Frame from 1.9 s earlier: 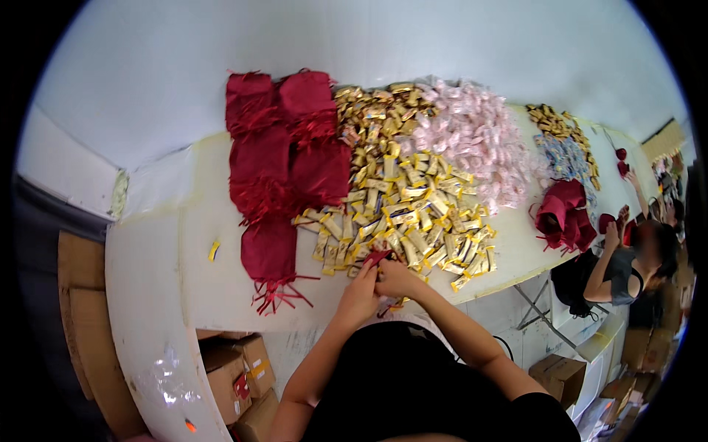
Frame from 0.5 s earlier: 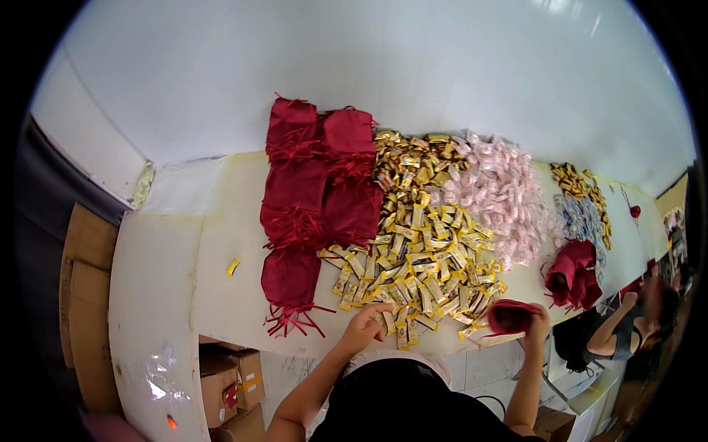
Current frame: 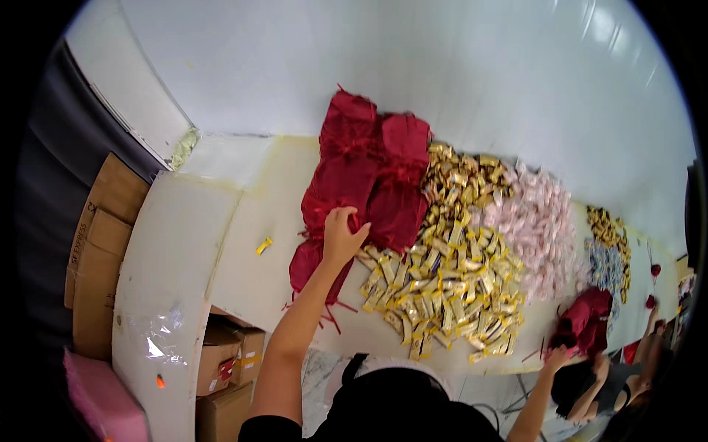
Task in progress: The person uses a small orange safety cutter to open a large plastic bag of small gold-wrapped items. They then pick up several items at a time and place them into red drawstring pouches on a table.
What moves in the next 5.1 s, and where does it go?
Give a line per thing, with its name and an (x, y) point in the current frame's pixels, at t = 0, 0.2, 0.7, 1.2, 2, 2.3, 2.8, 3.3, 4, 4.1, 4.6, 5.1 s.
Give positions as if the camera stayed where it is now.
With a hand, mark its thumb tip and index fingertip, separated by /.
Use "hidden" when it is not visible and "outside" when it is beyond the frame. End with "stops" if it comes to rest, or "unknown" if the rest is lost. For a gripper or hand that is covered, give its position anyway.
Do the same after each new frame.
red drawstring pouch: (342, 185) (343, 188) (367, 242) (378, 311) (382, 284) (395, 276) (403, 266) (410, 269) (407, 269) (408, 266) (413, 249) (419, 245)
handful of wrapped candies: hidden hidden hidden hidden (472, 221) (475, 211) (503, 207) (494, 210) (491, 206) (493, 205) (490, 192) (500, 202)
left hand: (365, 223)/(354, 212) (362, 210)/(351, 201) (373, 275)/(364, 277) (347, 339)/(357, 323) (354, 312)/(369, 290) (363, 307)/(378, 285) (367, 302)/(378, 280) (372, 308)/(381, 285) (367, 312)/(377, 288) (368, 312)/(377, 288) (370, 301)/(378, 278) (375, 301)/(385, 279)
right hand: (555, 346)/(560, 343) (507, 373)/(516, 366) (437, 321)/(435, 306) (403, 325)/(398, 309) (465, 227)/(470, 218) (466, 212)/(482, 198) (495, 206)/(511, 196) (487, 201)/(506, 210) (489, 200)/(504, 215) (490, 203)/(504, 216) (483, 197)/(496, 184) (496, 208)/(508, 201)

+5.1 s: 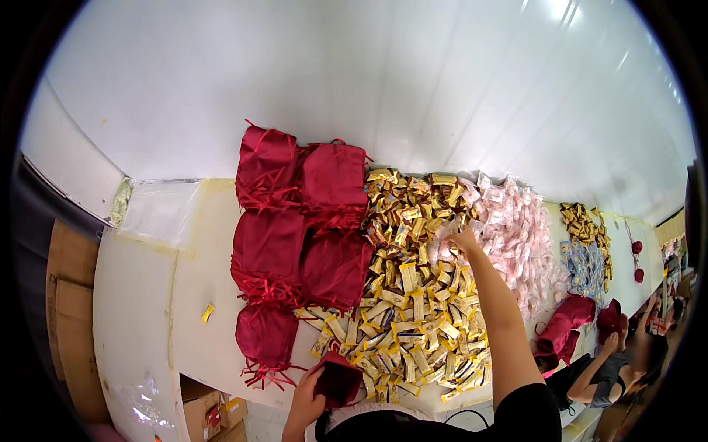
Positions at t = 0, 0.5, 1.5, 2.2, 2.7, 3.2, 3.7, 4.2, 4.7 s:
red drawstring pouch: (337, 380) (344, 376) (385, 394) (561, 328) (537, 328) stops
red drawstring pouch: (269, 246) (269, 246) (269, 246) (269, 246) (259, 256) (267, 288) (334, 407) (345, 393) (321, 388)
handful of wrapped candies: (451, 230) (359, 398) (402, 412) hidden hidden hidden hidden hidden hidden
left hand: (319, 394)/(324, 368) (331, 402)/(334, 362) (373, 431)/(394, 406) (333, 411)/(342, 398) (285, 280)/(272, 274) (262, 325)/(256, 326) (321, 432)/(321, 427) (328, 406)/(326, 395) (306, 403)/(308, 384)
right hand: (447, 240)/(462, 225) (356, 414)/(347, 389) (416, 409)/(420, 390) (561, 347)/(565, 342) (448, 390)/(453, 382) (418, 403)/(422, 397) (345, 413)/(339, 392) (410, 381)/(405, 359) (434, 333)/(432, 321)

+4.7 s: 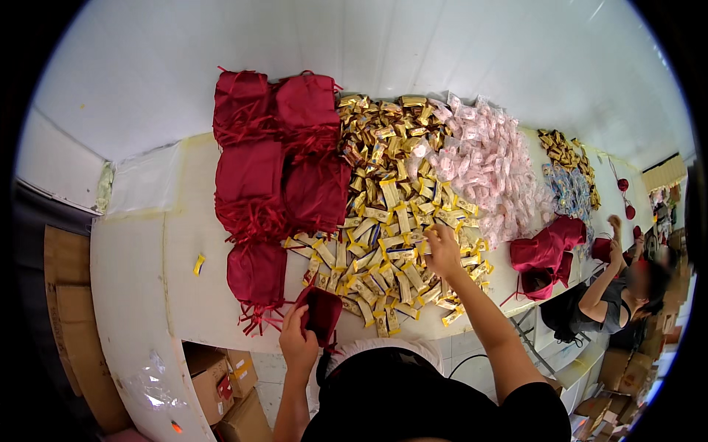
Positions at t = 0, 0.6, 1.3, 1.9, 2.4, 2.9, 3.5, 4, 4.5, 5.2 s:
red drawstring pouch: (320, 313) (319, 288) (321, 275) (313, 289) (314, 282) (312, 299) (312, 382) (335, 367) (342, 364) (371, 363)
handful of wrapped candies: (431, 234) (429, 161) (424, 154) (415, 153) (406, 145) (370, 265) (351, 351) hidden hidden (374, 337)
left hand: (304, 331)/(305, 307) (303, 320)/(302, 295) (306, 310)/(304, 286) (302, 321)/(298, 297) (304, 317)/(299, 292) (315, 313)/(310, 272) (342, 359)/(341, 321) (358, 363)/(363, 329) (366, 350)/(371, 326) (352, 349)/(362, 327)
right hand: (431, 248)/(428, 233) (421, 168)/(436, 156) (419, 148)/(423, 148) (409, 143)/(410, 147) (402, 131)/(404, 137) (372, 270)/(361, 239) (353, 358)/(337, 341) (357, 347)/(361, 331) (355, 336)/(357, 326) (375, 322)/(385, 319)

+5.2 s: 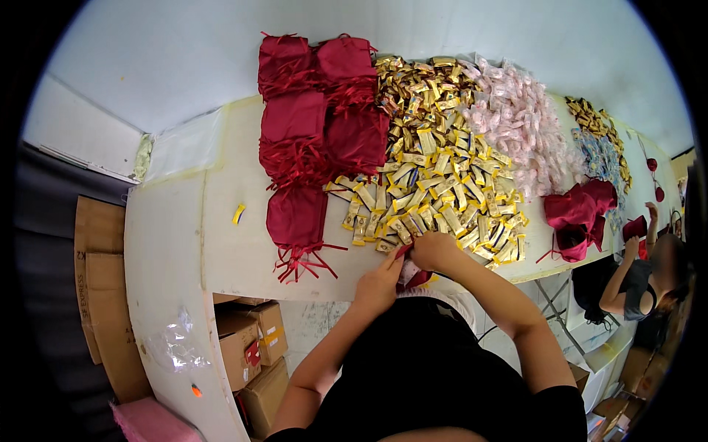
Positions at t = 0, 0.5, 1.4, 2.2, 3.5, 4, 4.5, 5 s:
red drawstring pouch: (410, 273) (402, 258) (562, 246) (561, 240) (561, 240) (561, 240) (561, 240) hidden
red drawstring pouch: (356, 138) (356, 138) (356, 138) (358, 143) (386, 254) (393, 263) (395, 248) (390, 205)
handful of wrapped candies: hidden hidden hidden hidden hidden (444, 239) (452, 201) (497, 131)
left hand: (388, 282)/(398, 259) (393, 281)/(397, 244) (367, 267)/(372, 248) (366, 155)/(358, 154) (380, 271)/(372, 267) (364, 276)/(380, 261) (363, 260)/(378, 235) (358, 224)/(369, 204)
right hand: (412, 255)/(422, 256) (403, 245)/(391, 245) (553, 248)/(558, 244) (496, 289)/(512, 274) (399, 276)/(398, 260) (431, 247)/(438, 228) (453, 209)/(456, 193) (489, 122)/(512, 131)

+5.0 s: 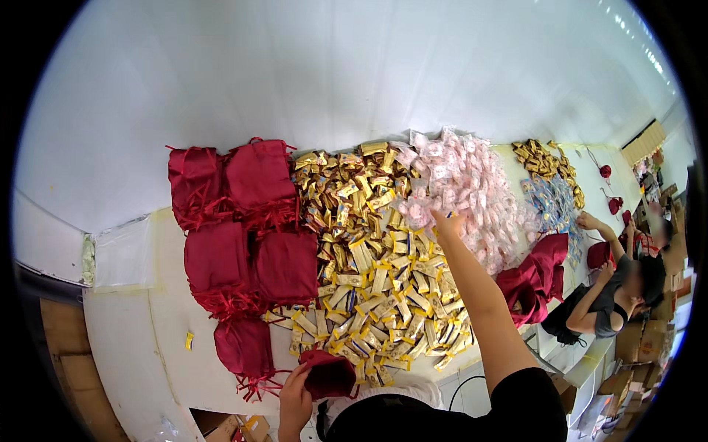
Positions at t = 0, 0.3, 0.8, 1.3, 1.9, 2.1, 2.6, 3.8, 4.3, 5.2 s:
red drawstring pouch: (329, 375) (325, 365) (334, 374) (325, 374) (312, 383) (325, 397) (398, 420) (510, 332) stops
red drawstring pouch: (216, 256) (216, 256) (216, 256) (216, 256) (216, 256) (216, 256) (216, 256) (221, 269) (236, 292) (297, 386)
handful of wrapped candies: (442, 220) (436, 216) (410, 209) (379, 195) (358, 398) (369, 402) hidden hidden hidden hidden
left hand: (303, 390)/(309, 370) (303, 387)/(307, 367) (311, 390)/(316, 371) (306, 392)/(310, 373) (322, 400)/(317, 369) (343, 416)/(348, 389) (368, 414)/(378, 388) (244, 297)/(225, 289) (229, 352)/(222, 356) (290, 405)/(286, 400)
right hand: (433, 213)/(460, 214) (437, 206)/(454, 207) (407, 220)/(406, 197) (373, 205)/(380, 178) (368, 407)/(338, 381) (358, 395)/(346, 391) (388, 425)/(390, 408) (403, 398)/(399, 394) (392, 395)/(393, 381) (416, 311)/(417, 290)

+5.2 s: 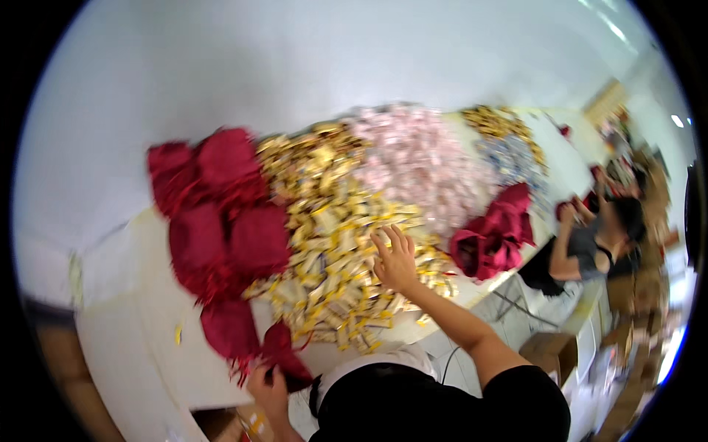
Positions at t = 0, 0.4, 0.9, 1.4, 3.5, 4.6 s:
red drawstring pouch: (470, 252) (474, 238) (516, 209) (517, 216) (517, 216) hidden
red drawstring pouch: (283, 356) (287, 355) (319, 352) (324, 331) (363, 345) (357, 345)
handful of wrapped candies: hidden hidden hidden hidden (432, 208) (401, 214)
left hand: (276, 371)/(271, 365) (271, 371)/(267, 360) (312, 364)/(306, 356) (318, 360)/(304, 335) (356, 370)/(348, 351) (351, 370)/(344, 353)
right hand: (385, 261)/(381, 238) (461, 256)/(480, 239) (504, 223)/(522, 218) (446, 230)/(435, 211) (431, 218)/(423, 203) (401, 225)/(385, 217)

